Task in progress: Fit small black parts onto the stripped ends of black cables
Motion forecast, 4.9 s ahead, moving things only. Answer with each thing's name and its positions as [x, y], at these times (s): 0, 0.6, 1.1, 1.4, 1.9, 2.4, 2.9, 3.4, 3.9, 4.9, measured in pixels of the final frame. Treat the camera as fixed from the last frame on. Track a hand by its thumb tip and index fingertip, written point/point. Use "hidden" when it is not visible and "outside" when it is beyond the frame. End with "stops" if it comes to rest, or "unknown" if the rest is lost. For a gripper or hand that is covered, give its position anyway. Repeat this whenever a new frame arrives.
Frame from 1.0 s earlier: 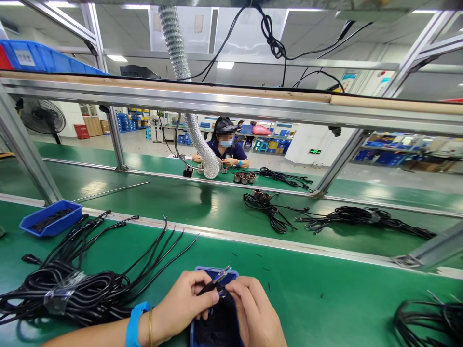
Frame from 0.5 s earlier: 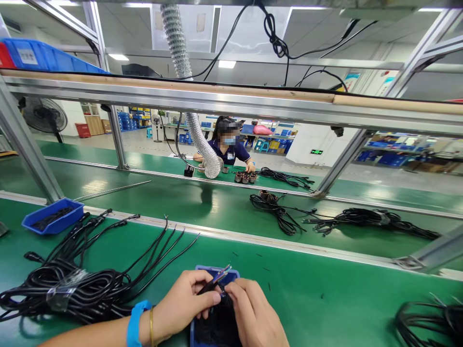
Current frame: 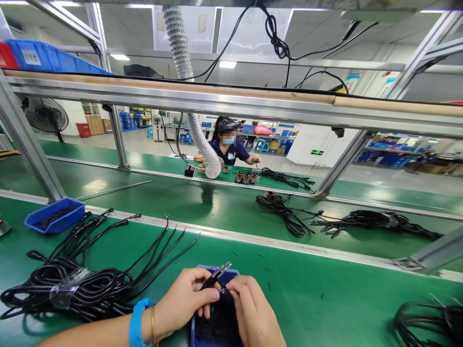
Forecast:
bunch of black cables with stripped ends: [211, 280] [211, 280] [210, 278] [212, 282] [212, 284] [208, 283] [209, 295] [208, 279] [213, 276] [208, 282]
left hand: [225, 294]/[219, 292] [225, 299]/[220, 294] [225, 294]/[218, 294] [227, 298]/[217, 301] [227, 300]/[217, 301] [220, 308]/[215, 294] [224, 325]/[213, 302] [220, 289]/[216, 291] [227, 284]/[220, 287] [227, 290]/[217, 292]
right hand: [234, 292]/[225, 291] [233, 292]/[227, 290] [225, 292]/[222, 286] [234, 288]/[231, 286] [231, 292]/[227, 293] [225, 298]/[221, 282] [220, 318]/[218, 325] [210, 312]/[205, 306] [226, 287]/[220, 294] [233, 287]/[226, 292]

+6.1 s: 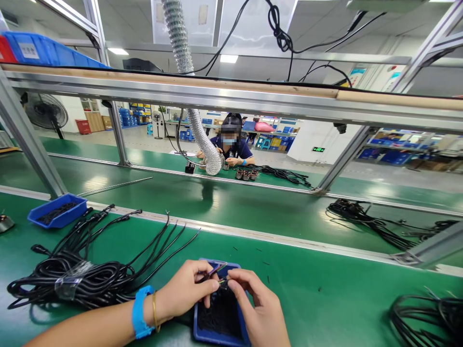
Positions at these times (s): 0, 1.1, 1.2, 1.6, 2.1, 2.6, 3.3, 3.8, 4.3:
right hand: [231, 280]/[227, 278] [234, 283]/[225, 280] [235, 282]/[226, 279] [235, 287]/[224, 274] [231, 286]/[223, 271] [270, 262]/[271, 258] [235, 281]/[233, 270] [233, 284]/[225, 281] [235, 282]/[234, 275]

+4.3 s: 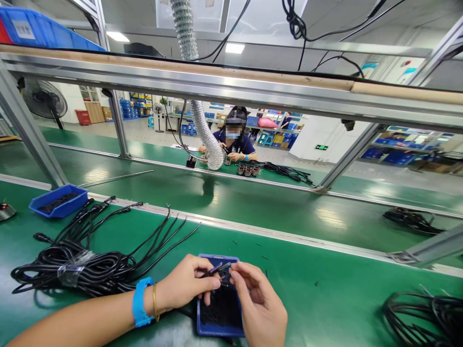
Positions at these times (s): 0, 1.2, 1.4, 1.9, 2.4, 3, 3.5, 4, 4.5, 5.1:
blue bin of small black parts: [220, 298] [220, 298] [220, 298] [222, 297] [224, 292] [233, 271] stops
bunch of black cables with stripped ends: [210, 273] [209, 274] [208, 275] [202, 278] [199, 267] [208, 262] [211, 263] [212, 264] [212, 268] [212, 269]
left hand: [225, 285]/[216, 288] [217, 291]/[210, 273] [216, 295]/[211, 275] [209, 289]/[213, 278] [210, 275]/[208, 268] [220, 270]/[214, 272] [226, 266]/[218, 270] [224, 271]/[217, 272] [224, 275]/[216, 274] [223, 276]/[217, 276]
right hand: [234, 274]/[234, 267] [224, 282]/[219, 280] [222, 282]/[218, 282] [217, 286]/[209, 291] [212, 338]/[205, 311] [227, 270]/[217, 271] [231, 265]/[224, 267] [239, 270]/[230, 269] [239, 272]/[229, 273] [234, 276]/[228, 272]

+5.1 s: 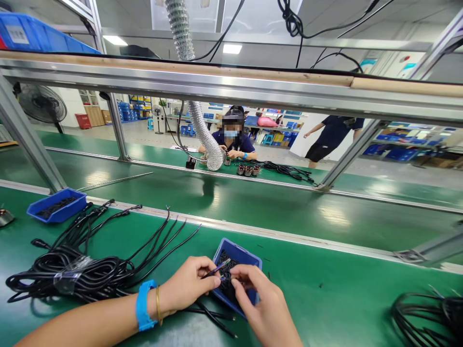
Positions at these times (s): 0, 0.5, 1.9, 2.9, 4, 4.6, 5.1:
left hand: [224, 281]/[218, 280] [222, 286]/[218, 285] [221, 277]/[215, 279] [222, 287]/[214, 285] [218, 290]/[211, 278] [222, 262]/[224, 276] [227, 275]/[220, 280]
right hand: [236, 280]/[228, 276] [235, 282]/[233, 284] [232, 269]/[225, 260] [231, 272]/[227, 274] [225, 280]/[220, 283] [229, 281]/[224, 282] [229, 275]/[223, 282]

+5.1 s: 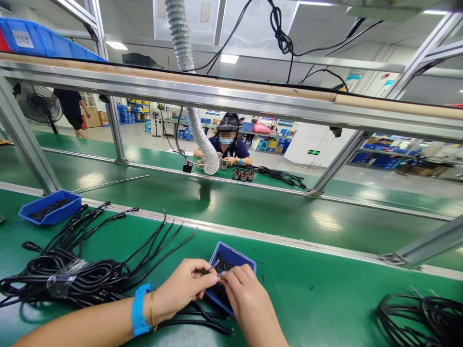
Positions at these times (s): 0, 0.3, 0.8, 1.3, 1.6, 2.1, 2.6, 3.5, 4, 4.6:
right hand: [225, 277]/[219, 285] [236, 276]/[228, 276] [233, 277]/[226, 278] [232, 276]/[227, 279] [231, 278]/[226, 284] [229, 277]/[224, 280] [233, 273]/[231, 266] [228, 275]/[226, 281] [232, 273]/[221, 284] [232, 269]/[225, 269]

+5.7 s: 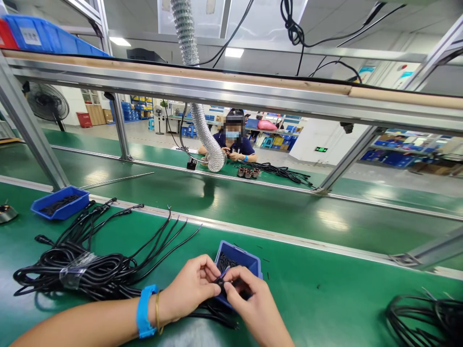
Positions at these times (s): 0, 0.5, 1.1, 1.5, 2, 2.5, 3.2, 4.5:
left hand: [221, 292]/[217, 277] [225, 276]/[223, 276] [220, 279]/[219, 276] [225, 281]/[222, 279] [225, 280]/[221, 277] [226, 278]/[220, 277] [230, 285]/[222, 283] [226, 283]/[222, 281]
right hand: [224, 284]/[220, 285] [236, 283]/[231, 279] [235, 273]/[229, 277] [233, 272]/[225, 277] [238, 271]/[231, 276] [229, 270]/[224, 275] [234, 273]/[227, 273] [229, 273]/[222, 274]

